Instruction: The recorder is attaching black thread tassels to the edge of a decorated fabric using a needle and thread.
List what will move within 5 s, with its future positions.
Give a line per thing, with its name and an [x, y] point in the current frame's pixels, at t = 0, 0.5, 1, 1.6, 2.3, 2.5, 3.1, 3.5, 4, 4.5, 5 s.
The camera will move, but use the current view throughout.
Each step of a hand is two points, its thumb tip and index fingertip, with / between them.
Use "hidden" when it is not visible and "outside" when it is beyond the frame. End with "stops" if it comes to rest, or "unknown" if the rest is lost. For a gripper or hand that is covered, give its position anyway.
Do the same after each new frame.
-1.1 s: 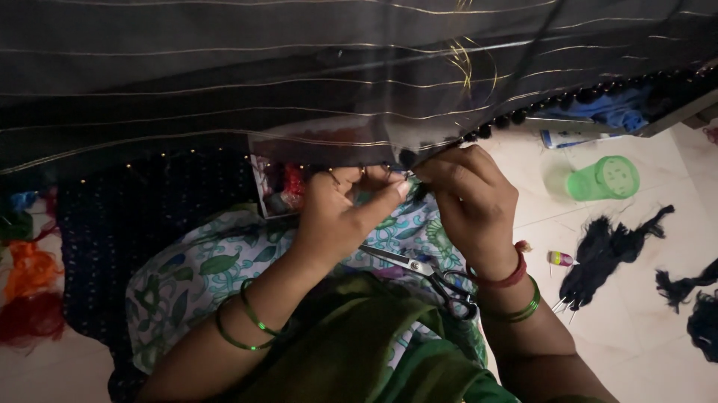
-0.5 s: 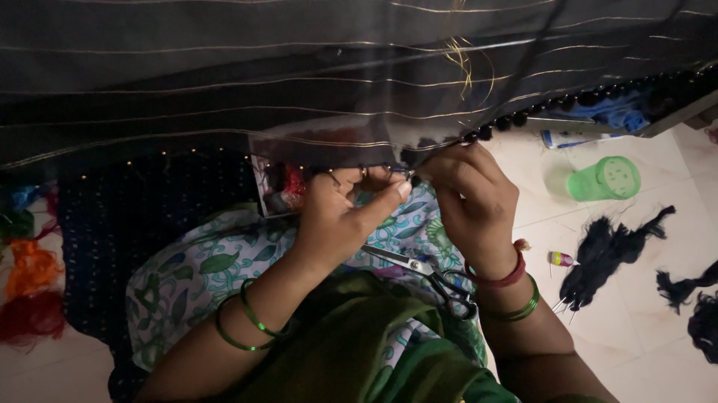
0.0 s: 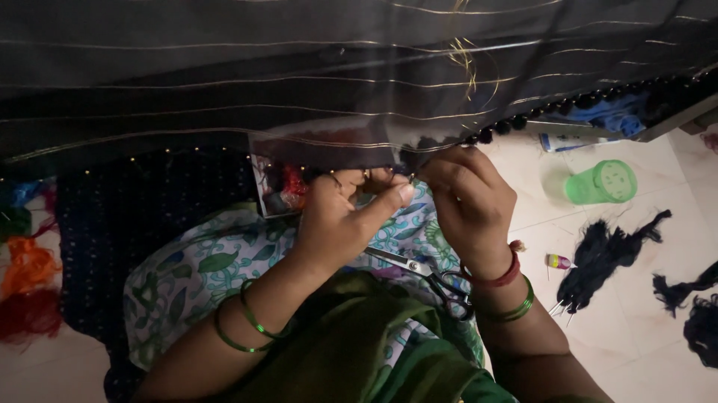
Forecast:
metal needle: hidden hidden hidden hidden hidden hidden hidden hidden [478, 156] [551, 99] [529, 188]
black tassel thread bundle: [408, 172] [410, 182] [407, 170] [413, 167] [407, 169] [406, 172] [409, 161] [394, 200] [433, 173] [460, 136] [447, 187]
left hand: [406, 193]/[400, 187] [409, 198]/[403, 194] [410, 198]/[400, 193] [408, 197]/[401, 191] [408, 196]/[400, 193] [407, 196]/[400, 191] [401, 195]/[398, 189] [410, 168]/[420, 186] [425, 166]/[435, 175] [419, 166]/[431, 176] [414, 185]/[413, 173]
right hand: [434, 176]/[427, 168] [433, 182]/[428, 175] [434, 191]/[433, 178] [438, 181]/[435, 171] [437, 179]/[429, 170] [438, 178]/[431, 169] [424, 186]/[421, 181] [453, 172]/[466, 171] [477, 162]/[491, 176] [562, 90]/[571, 99] [571, 174]/[568, 165]

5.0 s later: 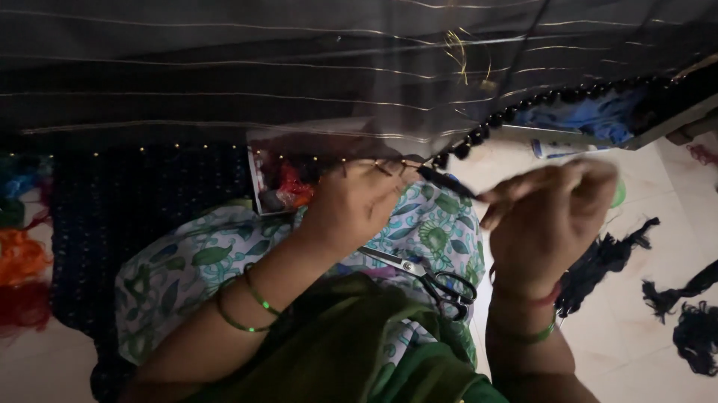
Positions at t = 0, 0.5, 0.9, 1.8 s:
black sheer fabric with gold stripes: [359, 73] [353, 61] [348, 53] [343, 42]
black tassel thread bundle: [447, 182] [391, 167] [395, 152] [388, 166]
left hand: [414, 180]/[413, 169] [389, 160]/[409, 170] [377, 146]/[378, 130] [400, 135]/[409, 134]
right hand: [569, 170]/[566, 162] [434, 175]/[428, 169] [413, 147]/[397, 163] [405, 143]/[379, 138]

